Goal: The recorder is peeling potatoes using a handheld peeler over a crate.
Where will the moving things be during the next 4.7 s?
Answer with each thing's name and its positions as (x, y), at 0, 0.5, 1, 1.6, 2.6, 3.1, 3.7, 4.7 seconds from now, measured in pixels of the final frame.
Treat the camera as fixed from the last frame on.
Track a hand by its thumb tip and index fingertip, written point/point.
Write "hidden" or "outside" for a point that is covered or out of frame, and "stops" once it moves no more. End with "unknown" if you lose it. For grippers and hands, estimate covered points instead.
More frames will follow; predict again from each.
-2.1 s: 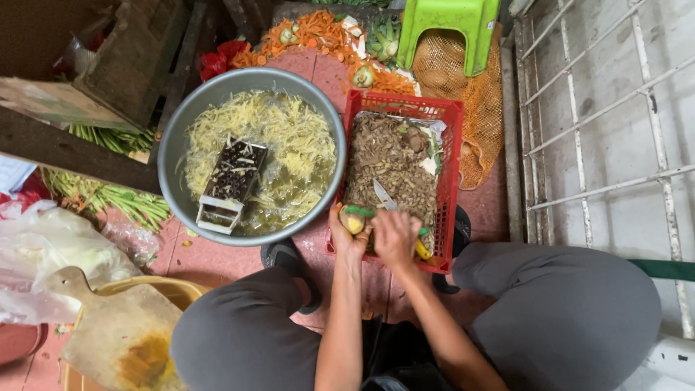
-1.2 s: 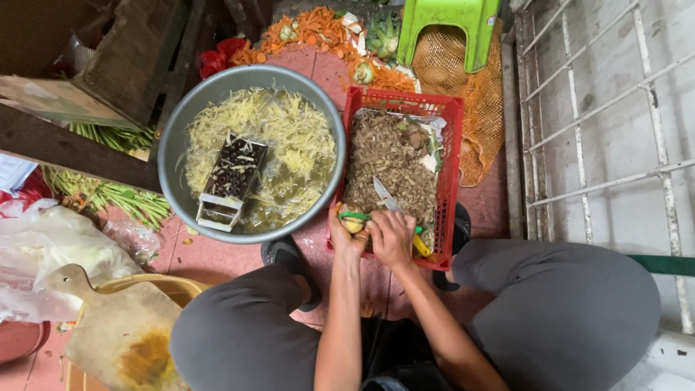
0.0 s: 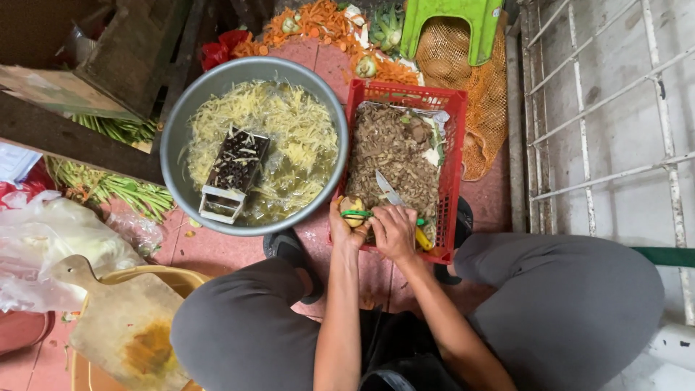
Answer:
green handheld peeler: (380, 216) (381, 214) (383, 214) (387, 218) (392, 202) (393, 206) (382, 219) (416, 203)
right hand: (372, 217)/(374, 210) (378, 211)/(380, 207) (382, 209)/(384, 204) (381, 216)/(385, 209) (386, 203)/(388, 197) (384, 207)/(386, 201) (375, 218)/(380, 211) (403, 199)/(406, 194)

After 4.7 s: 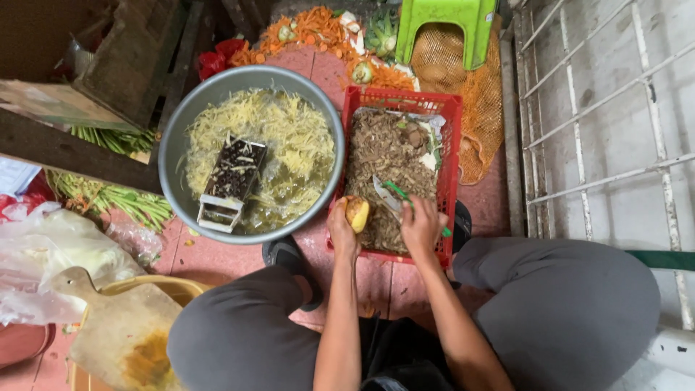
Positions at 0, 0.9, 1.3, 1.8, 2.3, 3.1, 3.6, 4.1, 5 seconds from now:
potato: (356, 213) (351, 215) (352, 218) (348, 218) (346, 217) (355, 209) (358, 212) (361, 210) (373, 213)
green handheld peeler: (414, 206) (404, 202) (388, 213) (403, 201) (413, 205) (384, 219) (393, 212) (412, 204) (419, 203)
left hand: (341, 202)/(352, 198) (340, 205)/(346, 201) (337, 206)/(345, 201) (336, 207)/(345, 203) (332, 204)/(336, 192) (335, 196)/(356, 193) (342, 197)/(360, 195) (343, 193)/(367, 196) (352, 196)/(369, 194)
right hand: (400, 203)/(404, 198) (392, 208)/(393, 202) (383, 214)/(385, 210) (392, 208)/(393, 202) (400, 204)/(402, 200) (376, 219)/(379, 211) (386, 211)/(388, 206) (403, 204)/(407, 198) (408, 200)/(411, 194)

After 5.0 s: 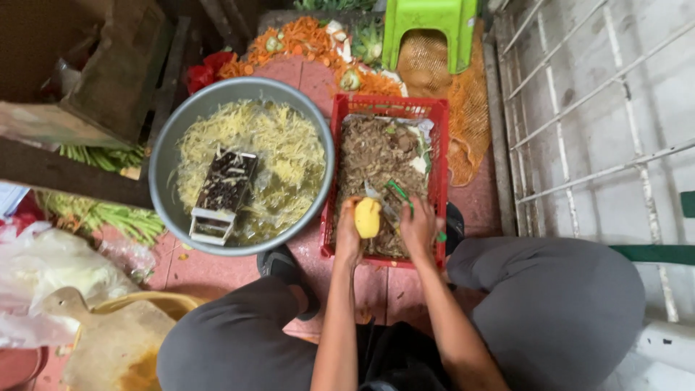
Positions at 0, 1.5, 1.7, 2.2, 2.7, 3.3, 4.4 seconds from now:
potato: (367, 217) (360, 214) (353, 209) (340, 210) (351, 213) stops
green handheld peeler: (413, 206) (392, 204) (406, 206) (385, 215) (381, 216) (376, 221) (399, 204)
left hand: (345, 201)/(362, 198) (337, 203)/(351, 198) (328, 200)/(349, 192) (317, 203)/(330, 197) (331, 197)/(349, 197) (330, 199)/(351, 198) (335, 201)/(347, 201)
right hand: (401, 204)/(404, 198) (384, 207)/(385, 200) (397, 204)/(400, 198) (377, 215)/(379, 211) (373, 216)/(376, 209) (372, 219)/(375, 213) (388, 208)/(390, 200)

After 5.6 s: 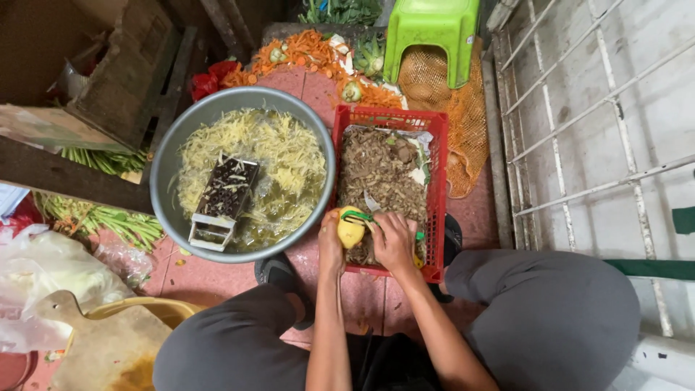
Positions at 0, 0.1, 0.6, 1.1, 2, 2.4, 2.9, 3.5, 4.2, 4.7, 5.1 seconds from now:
potato: (351, 227) (350, 228) (341, 217) (346, 216) (344, 212) (332, 215) (332, 218) (341, 223) (341, 218) (338, 218) (349, 220)
green handheld peeler: (380, 223) (385, 222) (400, 211) (387, 220) (373, 229) (397, 210) (377, 218) (368, 228) (372, 232) (373, 227) (374, 225)
left hand: (332, 214)/(344, 211) (329, 214)/(342, 210) (320, 211)/(341, 206) (353, 216)/(340, 206) (310, 222)/(332, 201) (306, 215)/(326, 202) (309, 212)/(329, 204) (323, 211)/(339, 211) (322, 210)/(337, 207) (320, 209)/(337, 206) (333, 209)/(348, 206)
right hand: (373, 225)/(374, 219) (380, 223)/(382, 218) (397, 216)/(402, 211) (376, 223)/(384, 212) (362, 230)/(370, 220) (380, 216)/(384, 211) (377, 224)/(377, 211) (363, 233)/(365, 221) (367, 233)/(368, 225) (366, 230)/(369, 224) (366, 227)/(369, 218)

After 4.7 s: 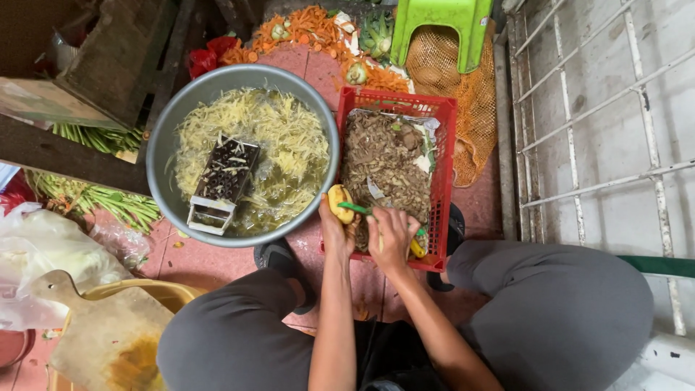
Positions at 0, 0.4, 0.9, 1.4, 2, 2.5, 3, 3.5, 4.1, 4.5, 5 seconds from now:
potato: (341, 204) (353, 207) (355, 210) (355, 211) (354, 210) (354, 211) (366, 215) (334, 208) (342, 213) (358, 218) (337, 207)
green handheld peeler: (378, 215) (378, 213) (395, 203) (385, 206) (389, 204) (410, 190) (396, 198) (368, 210) (372, 215) (384, 203) (372, 224)
left hand: (323, 195)/(341, 192) (337, 195)/(352, 193) (338, 196)/(362, 194) (336, 198)/(354, 195) (335, 201)/(354, 196) (337, 200)/(356, 193) (351, 200)/(378, 202) (314, 199)/(333, 193) (326, 200)/(337, 199) (344, 205)/(359, 205) (317, 200)/(331, 198)
right hand: (370, 217)/(374, 211) (371, 214)/(374, 206) (392, 200)/(395, 195) (382, 205)/(384, 201) (387, 203)/(389, 197) (406, 196)/(402, 194) (382, 201)/(378, 198) (372, 216)/(373, 203) (365, 218)/(367, 209) (377, 207)/(376, 199) (365, 225)/(366, 216)

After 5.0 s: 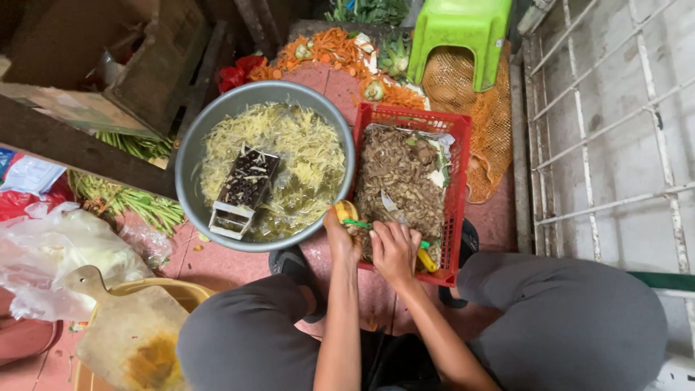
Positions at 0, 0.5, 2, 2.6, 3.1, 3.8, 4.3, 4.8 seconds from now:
potato: (346, 214) (355, 219) (349, 217) (340, 216) (351, 221) (348, 218) (354, 217) (359, 222)
green handheld peeler: (381, 230) (396, 219) (408, 213) (388, 214) (381, 227) (383, 227) (401, 216) (386, 219)
left hand: (328, 207)/(341, 205) (337, 205)/(348, 203) (327, 203)/(352, 199) (319, 206)/(339, 201) (333, 208)/(346, 208) (331, 207)/(352, 203) stops
right hand: (373, 232)/(375, 222) (387, 218)/(389, 210) (400, 212)/(405, 206) (386, 220)/(384, 215) (372, 229)/(374, 220) (380, 226)/(381, 220) (397, 217)/(400, 211) (380, 223)/(382, 216)

